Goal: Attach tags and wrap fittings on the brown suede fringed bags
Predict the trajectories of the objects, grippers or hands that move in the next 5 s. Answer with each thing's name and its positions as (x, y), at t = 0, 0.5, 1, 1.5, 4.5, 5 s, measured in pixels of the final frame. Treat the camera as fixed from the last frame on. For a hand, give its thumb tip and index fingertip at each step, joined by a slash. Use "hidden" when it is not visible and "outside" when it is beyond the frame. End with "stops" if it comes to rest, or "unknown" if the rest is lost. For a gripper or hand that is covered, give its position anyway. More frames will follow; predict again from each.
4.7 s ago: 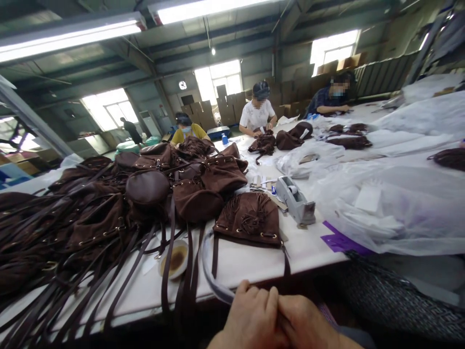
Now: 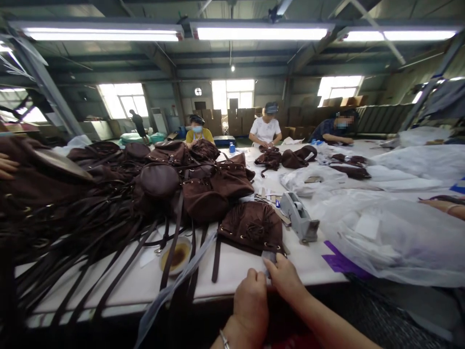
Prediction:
left hand: (255, 287)/(264, 284) (246, 275)/(250, 277) (255, 273)/(258, 270) (259, 271)/(256, 275) unknown
right hand: (267, 260)/(269, 266) (264, 274)/(260, 276) (260, 269)/(252, 263) (266, 269)/(262, 273) unknown

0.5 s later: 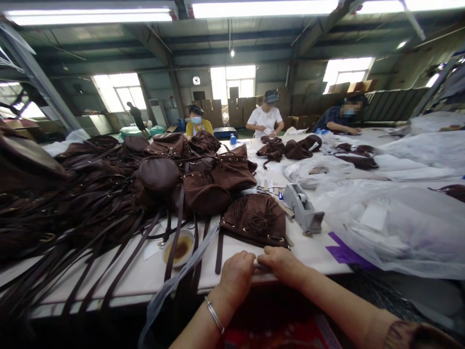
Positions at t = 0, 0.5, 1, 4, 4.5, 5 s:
brown strap in clear plastic sleeve: (169, 288) (171, 286) (174, 281) hidden hidden (257, 255)
left hand: (249, 266)/(253, 268) (258, 264)/(261, 261) (262, 262)/(259, 265) unknown
right hand: (267, 265)/(262, 266) (263, 260)/(254, 253) (268, 260)/(265, 263) unknown

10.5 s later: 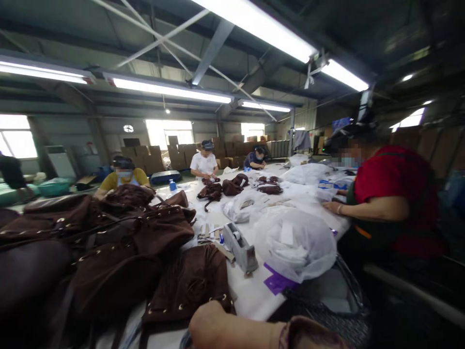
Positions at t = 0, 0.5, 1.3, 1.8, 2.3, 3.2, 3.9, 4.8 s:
right hand: outside/(198, 347) (195, 339)/(197, 337) (194, 340)/(200, 334) (196, 343)/(197, 342) outside outside/(198, 347) outside outside/(191, 346)

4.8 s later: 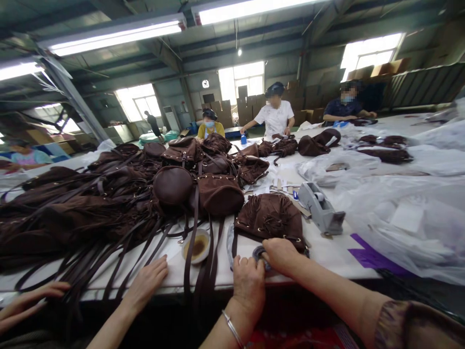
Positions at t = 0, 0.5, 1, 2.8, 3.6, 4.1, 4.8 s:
brown strap in clear plastic sleeve: (262, 257) (260, 263) (258, 256) (239, 243) stops
right hand: (265, 253)/(266, 251) (260, 258)/(259, 255) (261, 252)/(260, 251) (320, 230)/(312, 231) (312, 229)/(311, 233) (314, 227)/(309, 229) (318, 235)/(314, 238)

